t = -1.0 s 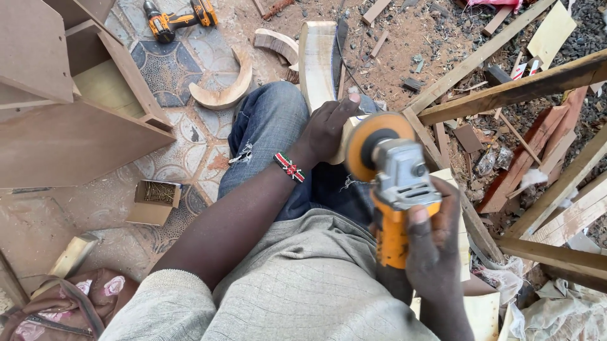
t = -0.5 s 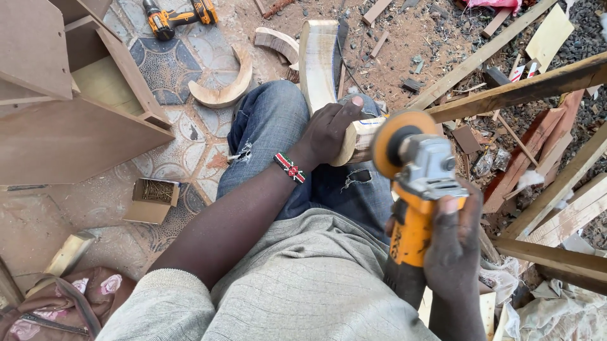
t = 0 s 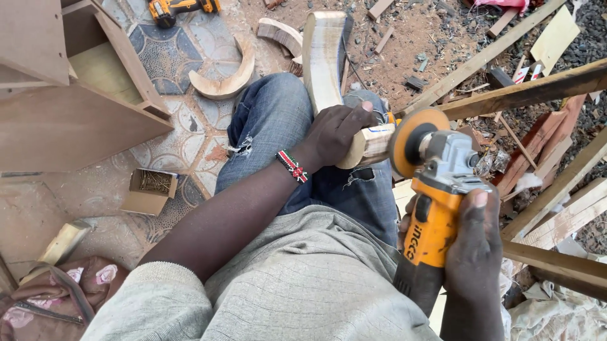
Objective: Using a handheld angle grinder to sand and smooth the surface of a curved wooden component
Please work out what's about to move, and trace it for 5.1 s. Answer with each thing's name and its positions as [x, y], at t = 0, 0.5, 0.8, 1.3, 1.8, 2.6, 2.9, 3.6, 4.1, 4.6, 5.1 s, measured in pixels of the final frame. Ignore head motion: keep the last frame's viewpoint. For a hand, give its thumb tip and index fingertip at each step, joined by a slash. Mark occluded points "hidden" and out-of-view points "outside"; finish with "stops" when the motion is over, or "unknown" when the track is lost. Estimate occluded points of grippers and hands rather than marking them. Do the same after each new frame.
orange and black angle grinder: [440, 197] [443, 198] [446, 207] [453, 215] [457, 215] [459, 211] [445, 223] [457, 229] [465, 228] [483, 206] [476, 208]
long curved wooden piece: [327, 92] [325, 99] [324, 97] [324, 99] [326, 100] [324, 101] stops
left hand: [366, 126]/[372, 119] [372, 126]/[372, 129] [371, 122]/[368, 146] [370, 124]/[367, 147] [373, 126]/[367, 150] [371, 126]/[367, 151] [372, 128]/[366, 152] [373, 131]/[376, 130] [364, 151]/[376, 153] [364, 152]/[374, 157] [361, 150]/[371, 157]
right hand: [476, 194]/[445, 182] [488, 195]/[446, 185] [486, 199]/[449, 188] [485, 212]/[461, 199] [487, 211]/[468, 196] [487, 205]/[466, 189] [475, 214]/[453, 195] [488, 207]/[462, 194] [493, 209]/[466, 194] [509, 194]/[484, 186] [501, 199]/[487, 181]

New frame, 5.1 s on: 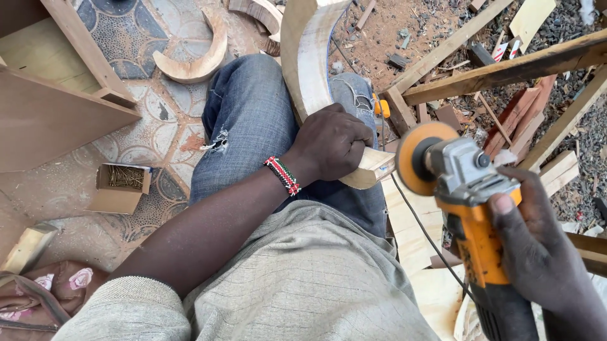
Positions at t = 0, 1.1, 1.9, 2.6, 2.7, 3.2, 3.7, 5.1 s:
orange and black angle grinder: [471, 207] [454, 219] [459, 211] [455, 217] [445, 219] [432, 224] [415, 244] [437, 220]
right hand: [498, 200]/[484, 179] [481, 210]/[462, 188] [487, 205]/[465, 191] [498, 215]/[461, 197] [489, 216]/[455, 192] [472, 219]/[454, 191] [441, 238]/[432, 202] [476, 220]/[446, 193]

